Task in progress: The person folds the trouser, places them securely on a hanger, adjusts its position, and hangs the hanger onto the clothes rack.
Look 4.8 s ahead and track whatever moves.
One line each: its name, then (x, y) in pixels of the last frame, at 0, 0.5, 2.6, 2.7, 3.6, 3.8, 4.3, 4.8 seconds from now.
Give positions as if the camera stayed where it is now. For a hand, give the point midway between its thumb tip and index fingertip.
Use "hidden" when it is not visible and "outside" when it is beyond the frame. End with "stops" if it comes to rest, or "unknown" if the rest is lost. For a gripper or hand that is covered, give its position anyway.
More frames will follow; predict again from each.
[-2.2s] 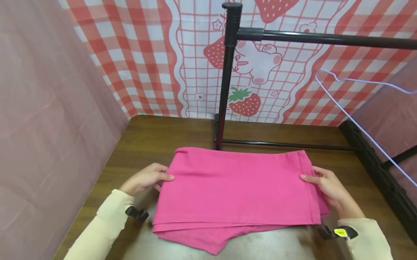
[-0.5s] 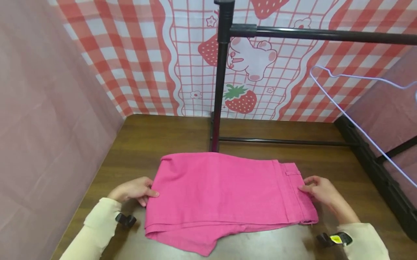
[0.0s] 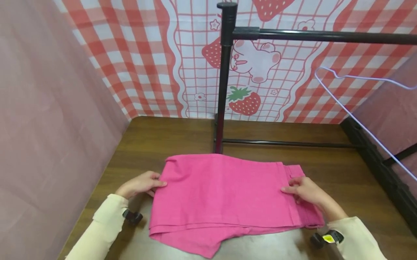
pink folded trousers: (231, 197) (234, 196) (239, 198) stops
left hand: (172, 185) (176, 160) (178, 164) stops
right hand: (286, 188) (299, 184) (304, 191) (303, 192) (308, 182) (305, 186) (306, 183) (305, 178)

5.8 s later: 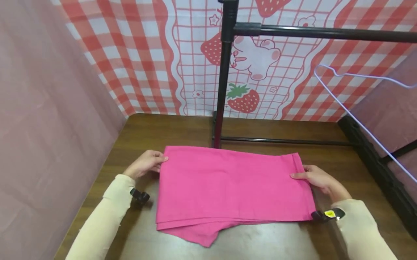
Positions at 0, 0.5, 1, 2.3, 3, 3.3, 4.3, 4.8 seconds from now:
left hand: (172, 160) (175, 191) (173, 192) (170, 210) (169, 211) (169, 211) (176, 168) (182, 154)
right hand: (296, 172) (301, 200) unknown

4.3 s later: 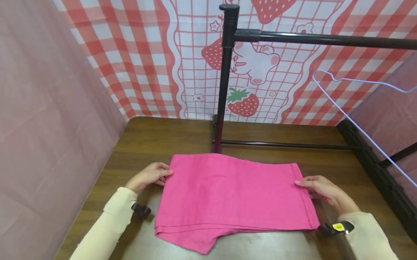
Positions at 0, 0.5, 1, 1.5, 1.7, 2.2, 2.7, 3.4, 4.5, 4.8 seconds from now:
left hand: (177, 170) (183, 156) (176, 158) (174, 177) (175, 190) (173, 195) (169, 194) (168, 218) (174, 179) (180, 164)
right hand: (300, 182) (294, 166) (296, 165) (300, 193) (307, 210) (311, 216) (313, 216) (314, 221) (304, 185) (301, 173)

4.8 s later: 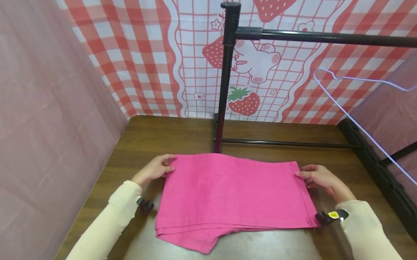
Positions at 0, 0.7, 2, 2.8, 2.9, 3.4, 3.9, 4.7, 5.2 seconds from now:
right hand: (302, 171) (296, 166) (300, 182) (300, 182) (300, 182) (299, 182) (299, 181) (299, 180) (306, 177)

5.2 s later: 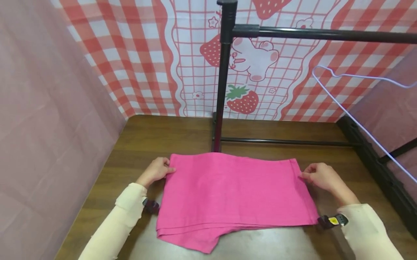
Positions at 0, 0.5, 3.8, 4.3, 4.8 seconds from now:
right hand: (305, 176) (319, 146) unknown

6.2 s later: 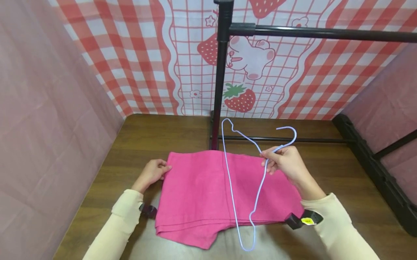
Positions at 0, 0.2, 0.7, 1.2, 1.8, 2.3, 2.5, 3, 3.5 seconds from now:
pink folded trousers: (231, 192) (231, 192) (231, 192) (231, 192) (234, 192) (240, 193) (242, 193) (244, 193) (247, 194)
lavender wire hanger: (246, 177) (239, 182) (235, 184) (234, 185) (234, 186) (234, 186) (234, 187) (236, 186) (238, 188)
left hand: (174, 167) (174, 168) (174, 178) (177, 181) (193, 174) (214, 175) (221, 174) (235, 174) (239, 174)
right hand: (265, 154) (258, 158) (252, 165) (250, 166) (249, 167) stops

